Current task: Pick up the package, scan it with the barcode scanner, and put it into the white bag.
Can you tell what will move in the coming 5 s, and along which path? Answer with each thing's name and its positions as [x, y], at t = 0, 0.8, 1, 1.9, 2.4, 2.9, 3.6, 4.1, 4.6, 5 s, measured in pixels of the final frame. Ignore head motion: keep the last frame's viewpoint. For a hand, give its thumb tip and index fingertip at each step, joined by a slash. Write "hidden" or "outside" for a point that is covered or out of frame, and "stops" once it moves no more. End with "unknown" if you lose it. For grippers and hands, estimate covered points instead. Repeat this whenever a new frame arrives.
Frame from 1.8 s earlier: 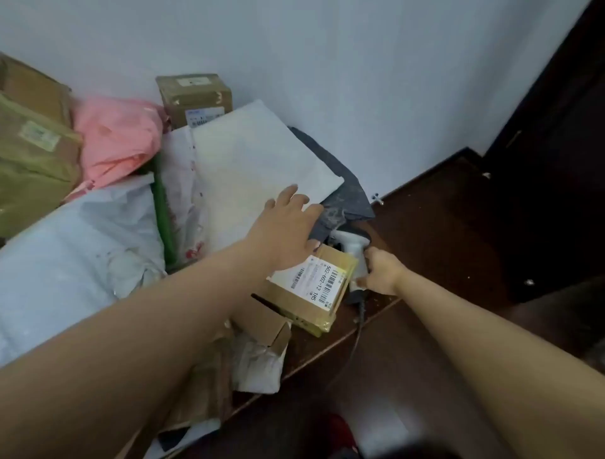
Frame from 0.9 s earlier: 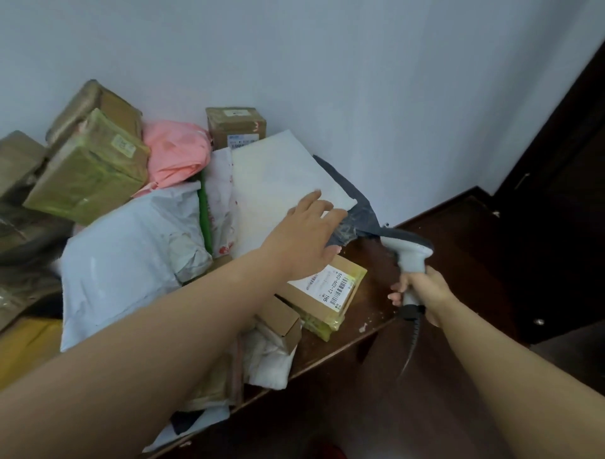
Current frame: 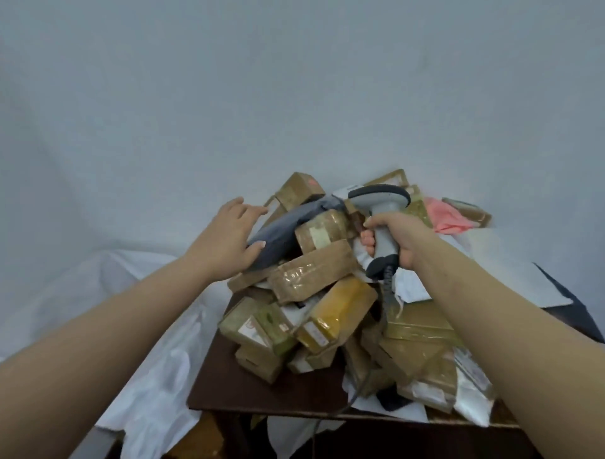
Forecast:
gray barcode scanner: [384, 221] [335, 189] [336, 188] [343, 191] [325, 196] [272, 200] [215, 215] [192, 213] [191, 210] [196, 208]
small cardboard box with red sticker: [299, 190] [299, 190] [299, 190] [291, 165] [264, 195] [216, 212] [154, 232] [143, 245] stops
left hand: [264, 238]/[263, 206] [259, 218]/[255, 196] [277, 203]/[273, 183] [283, 193]/[291, 161] [254, 208]/[240, 172] [190, 221]/[196, 222] [143, 249]/[135, 248] [144, 262]/[128, 263] [144, 263]/[130, 271] [143, 264]/[128, 270]
right hand: [365, 226]/[366, 226] [324, 185]/[323, 188] [326, 184]/[323, 188] [329, 179]/[329, 188] [312, 164]/[312, 189] [251, 186]/[257, 198] [198, 206]/[200, 215] [171, 211]/[177, 224] [171, 210]/[179, 221] [176, 210]/[184, 220]

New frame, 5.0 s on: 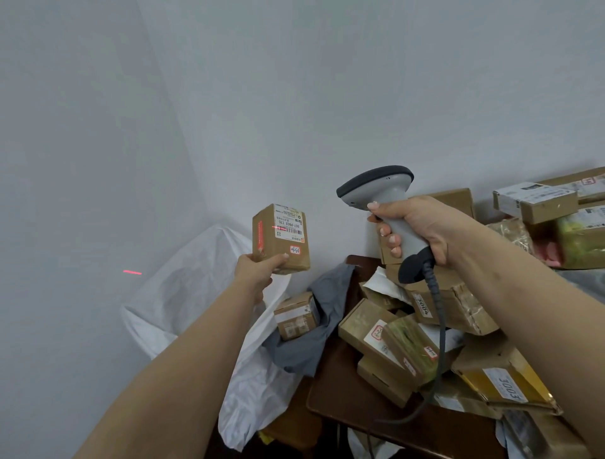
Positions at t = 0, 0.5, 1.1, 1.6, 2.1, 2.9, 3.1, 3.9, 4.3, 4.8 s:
gray barcode scanner: [389, 208] [366, 224] [320, 251] [332, 263] [330, 269] [331, 282] [330, 279] [323, 212] [323, 203] [310, 206]
small cardboard box with red sticker: [281, 238] [254, 259] hidden hidden hidden hidden hidden hidden hidden hidden
small narrow cardboard box with white label: [297, 316] [297, 316] [297, 316] [303, 306] [312, 316] [306, 332] [311, 319] [284, 245] [272, 242] [259, 249]
left hand: [285, 255]/[265, 258] [256, 273]/[237, 280] [270, 286]/[246, 292] [318, 315]/[305, 303] [310, 318]/[307, 293] [291, 330]/[287, 314] [303, 325]/[296, 298] [273, 258]/[253, 227] [259, 256]/[239, 223] [246, 264]/[227, 229]
right hand: [363, 208]/[368, 221] [345, 222]/[349, 236] [307, 250]/[310, 257] [320, 263]/[323, 268] [319, 268]/[322, 274] [321, 279]/[324, 286] [321, 276]/[322, 282] [310, 216]/[317, 221] [309, 209]/[319, 215] [297, 214]/[307, 219]

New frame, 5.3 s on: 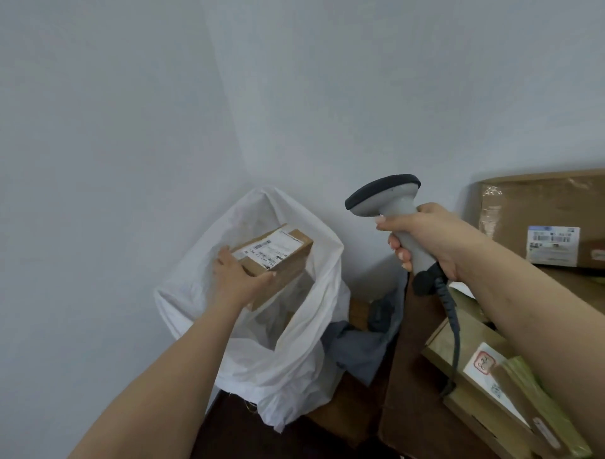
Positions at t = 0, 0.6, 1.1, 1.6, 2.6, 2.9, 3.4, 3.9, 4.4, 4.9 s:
gray barcode scanner: [396, 215] [434, 266] [446, 259] [472, 197] [533, 221] [449, 185] [471, 194] [492, 201] [510, 208] [455, 178]
small narrow cardboard box with white label: [270, 260] [283, 315] stops
dark gray plastic mailer: [367, 339] [367, 339] [359, 283] [396, 241] [341, 196] [400, 157] [460, 229] [462, 218] [379, 196] [340, 195]
left hand: [274, 274]/[226, 248] [370, 385]/[369, 327] [338, 253]/[340, 254] [406, 183]/[413, 179] [298, 224]/[308, 192] [395, 226]/[421, 201] [348, 191]/[327, 188] [350, 190]/[374, 210] [327, 167]/[323, 168] [315, 176]/[305, 177]
right hand: [372, 222]/[382, 228] [413, 266]/[418, 274] [418, 260]/[423, 266] [444, 209]/[453, 207] [487, 206]/[495, 223] [407, 171]/[419, 190] [477, 187]/[472, 185] [482, 188]/[477, 183] [471, 195]/[480, 211] [435, 153]/[427, 184]

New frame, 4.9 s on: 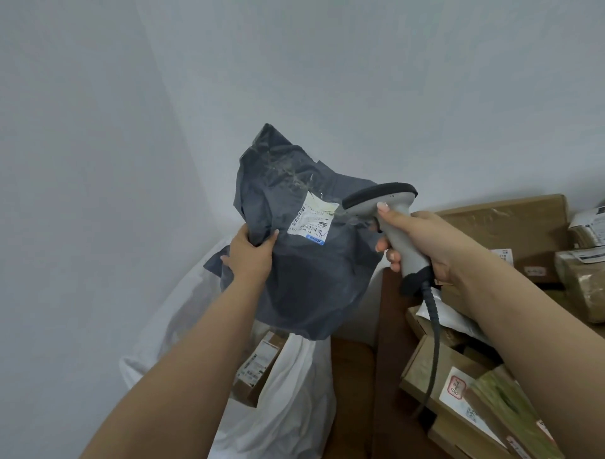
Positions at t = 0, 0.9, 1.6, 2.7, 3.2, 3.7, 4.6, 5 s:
gray barcode scanner: [394, 221] [397, 209] [389, 211] [375, 241] [397, 223] [386, 209] [352, 238] [348, 235]
dark gray plastic mailer: [302, 241] [291, 232] [286, 234] [292, 250] [316, 283] [317, 274] [257, 213] [253, 213]
left hand: [277, 226]/[269, 228] [263, 230]/[252, 230] [258, 231]/[247, 231] [237, 234]/[226, 211] [263, 274]/[242, 268] [251, 263]/[265, 285] [245, 243]/[254, 243] [244, 244]/[251, 245]
right hand: [374, 202]/[373, 228] [373, 189]/[377, 221] [366, 189]/[371, 222] [340, 231]/[355, 243] [363, 228]/[382, 228] [351, 225]/[368, 214] [328, 242]/[335, 251] [323, 241]/[330, 249]

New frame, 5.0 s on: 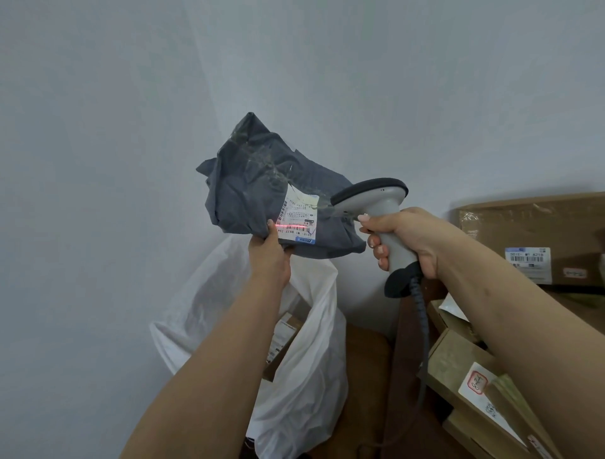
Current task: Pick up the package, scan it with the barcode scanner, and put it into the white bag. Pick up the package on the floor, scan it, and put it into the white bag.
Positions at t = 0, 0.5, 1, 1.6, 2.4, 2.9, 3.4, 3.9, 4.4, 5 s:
gray barcode scanner: [382, 219] [358, 236] [358, 262] [399, 301] [485, 344] outside outside outside outside outside
dark gray plastic mailer: [281, 194] [260, 227] [257, 302] [286, 311] stops
flat cardboard box with pink stickers: hidden hidden hidden hidden hidden hidden hidden hidden outside [409, 439]
left hand: [273, 223]/[279, 224] [243, 243]/[246, 242] [241, 269]/[221, 254] [309, 369]/[293, 334] [379, 351]/[358, 321] outside outside outside outside [408, 426]/[398, 405]
right hand: [355, 222]/[362, 232] [335, 237]/[340, 247] [338, 261]/[343, 268] [381, 299]/[381, 304] [455, 334]/[456, 344] outside outside outside outside outside

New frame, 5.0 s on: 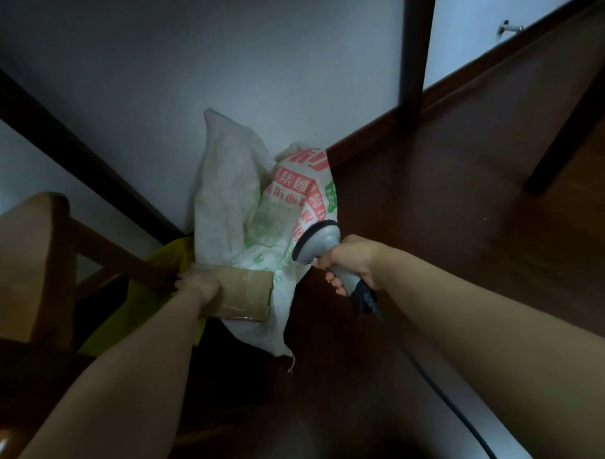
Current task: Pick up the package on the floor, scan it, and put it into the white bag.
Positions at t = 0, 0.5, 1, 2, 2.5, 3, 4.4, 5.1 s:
gray barcode scanner: [329, 256] [341, 265] [360, 262] hidden hidden hidden hidden hidden
flat cardboard box with pink stickers: [233, 292] [236, 292] [291, 288] hidden hidden hidden hidden hidden
left hand: [213, 278]/[188, 271] [218, 275]/[199, 276] [288, 296]/[269, 278] unknown
right hand: [316, 269]/[319, 271] [327, 278]/[330, 280] [342, 271]/[348, 275] unknown

